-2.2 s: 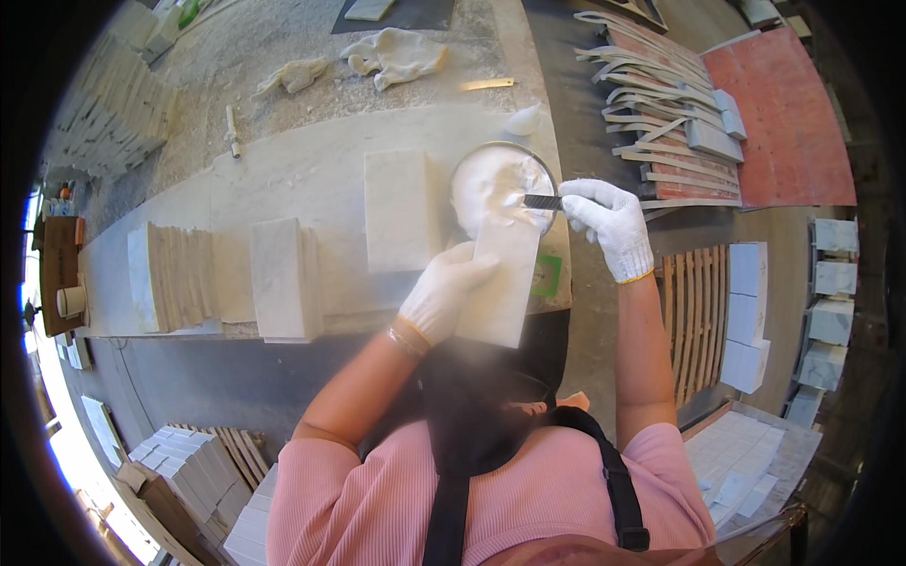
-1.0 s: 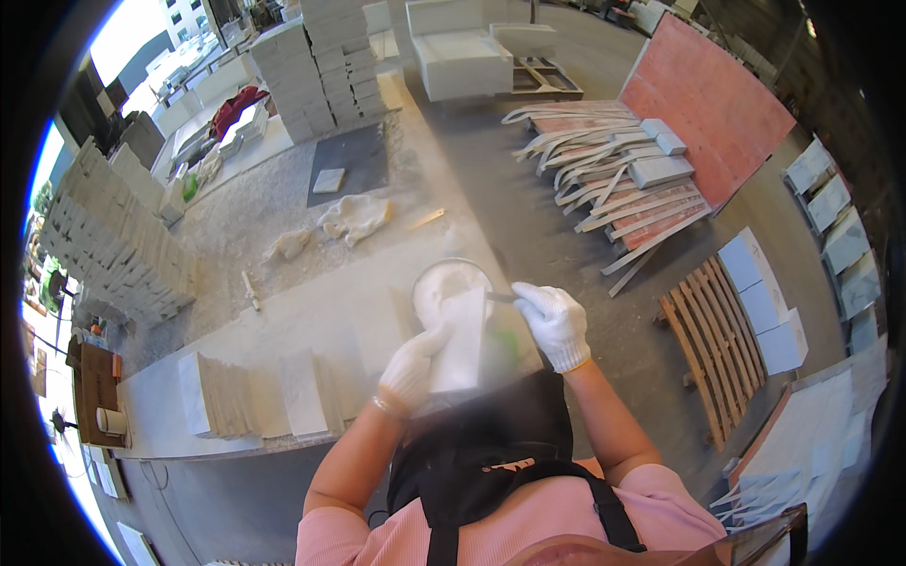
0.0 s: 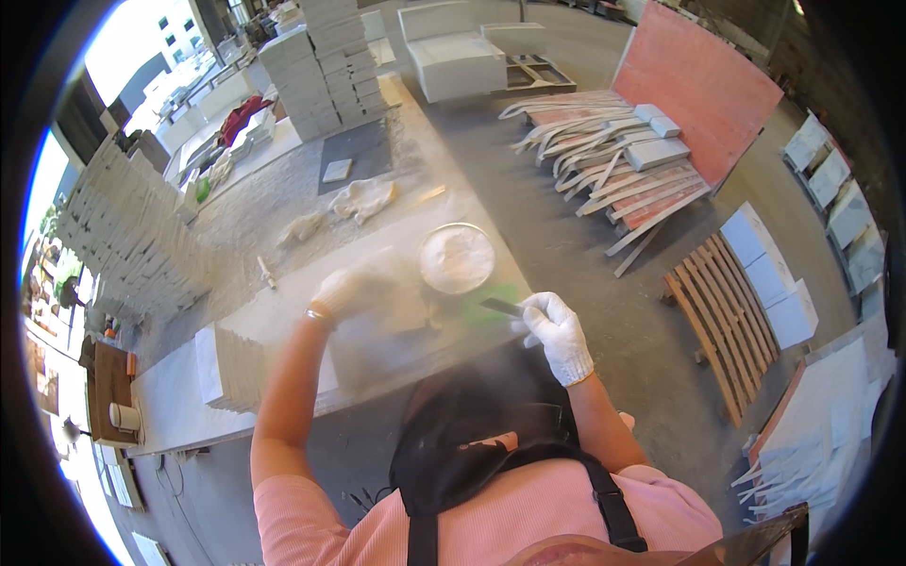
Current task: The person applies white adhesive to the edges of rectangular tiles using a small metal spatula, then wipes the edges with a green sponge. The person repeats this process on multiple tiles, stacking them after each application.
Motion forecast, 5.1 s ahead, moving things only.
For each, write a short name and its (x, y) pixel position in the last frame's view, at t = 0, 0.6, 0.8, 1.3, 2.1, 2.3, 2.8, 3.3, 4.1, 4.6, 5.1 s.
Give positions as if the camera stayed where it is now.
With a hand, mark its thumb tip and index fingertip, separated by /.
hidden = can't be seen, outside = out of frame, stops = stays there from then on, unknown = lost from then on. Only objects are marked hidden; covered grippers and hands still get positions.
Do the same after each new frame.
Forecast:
white rectangular marble tile: (389, 300) (382, 309) (382, 309) (382, 309) (395, 317) (399, 318) stops
small metal spatula blade: (503, 307) hidden hidden hidden (502, 319) (474, 315) (435, 313) (404, 342) (426, 307) (424, 303) (453, 331)
left hand: (390, 301)/(395, 281) (470, 328)/(471, 327) (465, 332)/(461, 327) (453, 362)/(449, 367) (390, 303)/(380, 282) (393, 302)/(386, 281) (398, 302)/(394, 283) stops
right hand: (528, 307)/(522, 308) (475, 337)/(471, 308) (477, 352)/(469, 321) (469, 385)/(461, 363) (514, 339)/(509, 315) (489, 328)/(480, 305) (450, 322)/(442, 303) (425, 346)/(416, 328) (440, 321)/(431, 305) (445, 311)/(435, 296) (470, 348)/(462, 321)

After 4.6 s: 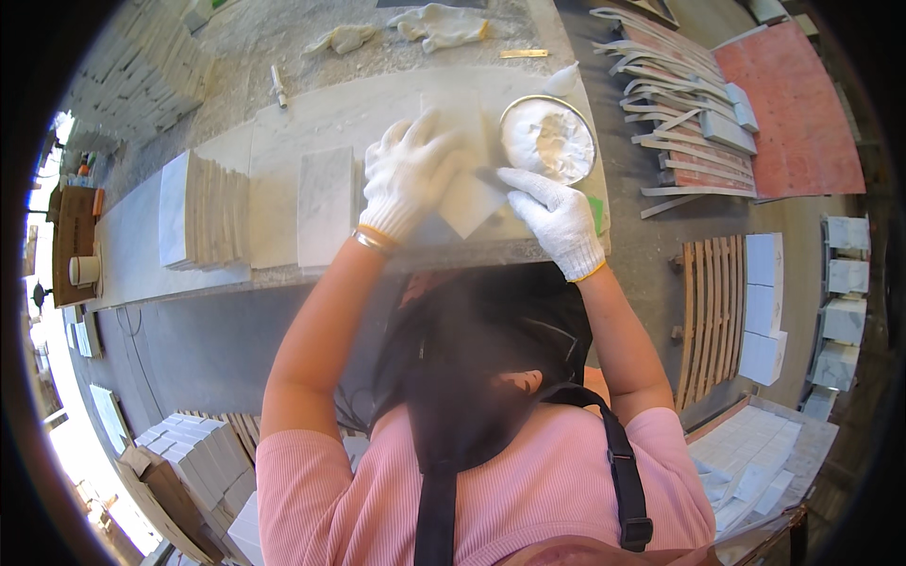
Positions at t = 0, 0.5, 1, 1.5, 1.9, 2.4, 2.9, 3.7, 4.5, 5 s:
white rectangular marble tile: (456, 185) (456, 182) (446, 170) (448, 159) (448, 151) (455, 155) (458, 159) (475, 150) stops
small metal spatula blade: (490, 178) (518, 227) (571, 214) (591, 187) (432, 135) (441, 149) (449, 140) (467, 127) (497, 130) (516, 134)
right hand: (514, 198)/(507, 175) (532, 258)/(531, 219) (574, 242)/(567, 225) (597, 201)/(588, 186) (487, 133)/(447, 110) (493, 138)/(451, 129) (496, 143)/(465, 123) (515, 141)/(488, 117) (539, 162)/(519, 123) (551, 170)/(535, 128)

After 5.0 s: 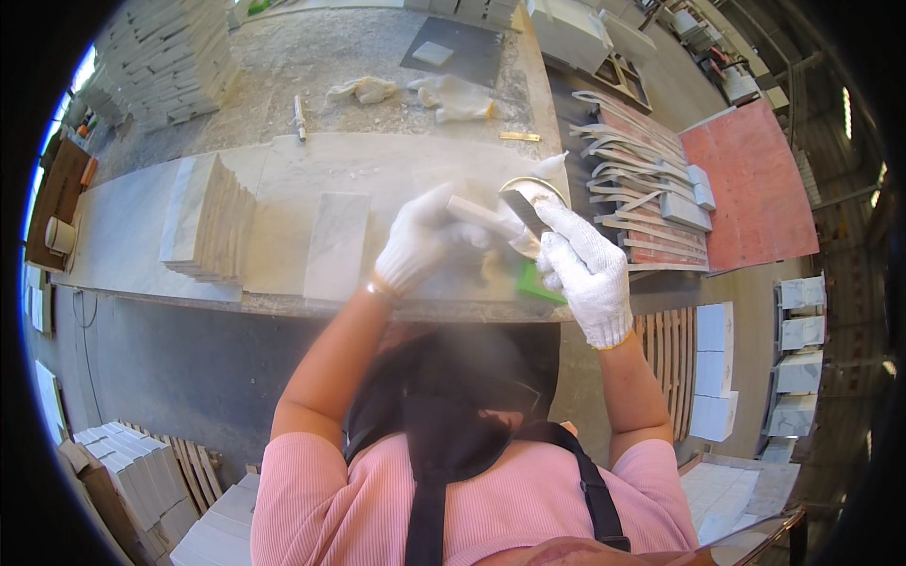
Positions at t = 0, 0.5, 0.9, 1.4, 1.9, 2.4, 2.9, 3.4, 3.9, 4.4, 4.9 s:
white rectangular marble tile: (481, 216) (482, 219) (482, 219) (482, 217) (474, 217) (480, 215) (484, 226) (472, 227) (469, 233) stops
small metal spatula blade: (522, 211) (520, 216) (521, 217) (507, 204) (485, 198) (500, 205) (533, 221) (471, 222) (560, 258) (501, 235) (501, 241)
left hand: (488, 236)/(481, 207) (488, 238)/(481, 211) (488, 235)/(481, 209) (480, 235)/(482, 208) (486, 234)/(478, 215) (482, 232)/(479, 204) (484, 238)/(480, 215) (479, 234)/(476, 208) (487, 243)/(501, 209) (455, 278)/(477, 210) (456, 279)/(473, 209)
right hand: (547, 243)/(538, 208) (545, 247)/(536, 214) (544, 250)/(536, 216) (530, 240)/(521, 207) (513, 229)/(503, 197) (516, 247)/(508, 214) (554, 254)/(549, 215) (505, 250)/(503, 212) (573, 279)/(568, 261) (517, 249)/(509, 225) (515, 259)/(510, 234)

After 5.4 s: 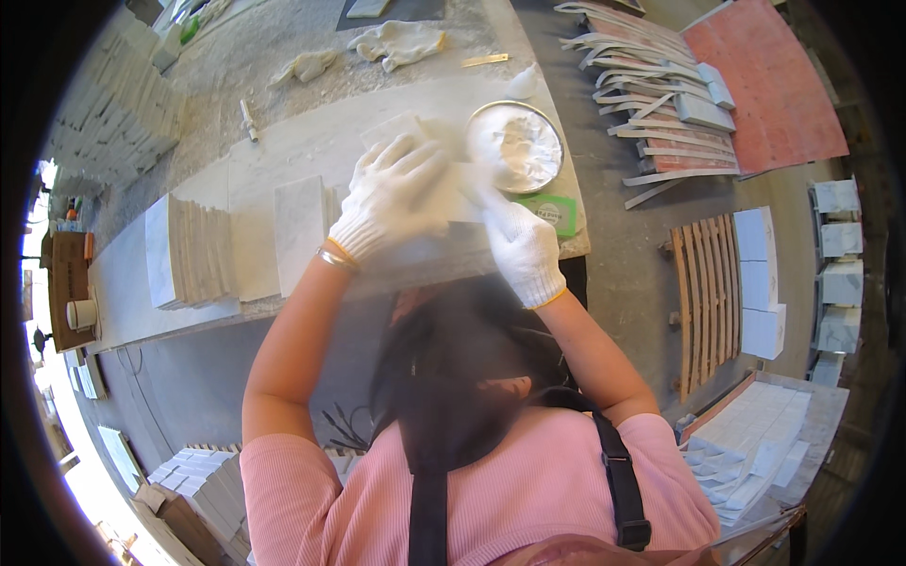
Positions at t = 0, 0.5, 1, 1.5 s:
small metal spatula blade: (471, 197) (463, 207) (474, 205) (507, 197)
right hand: (488, 216)/(484, 191) (482, 221)/(469, 198) (489, 217)/(479, 193) (518, 230)/(516, 188)

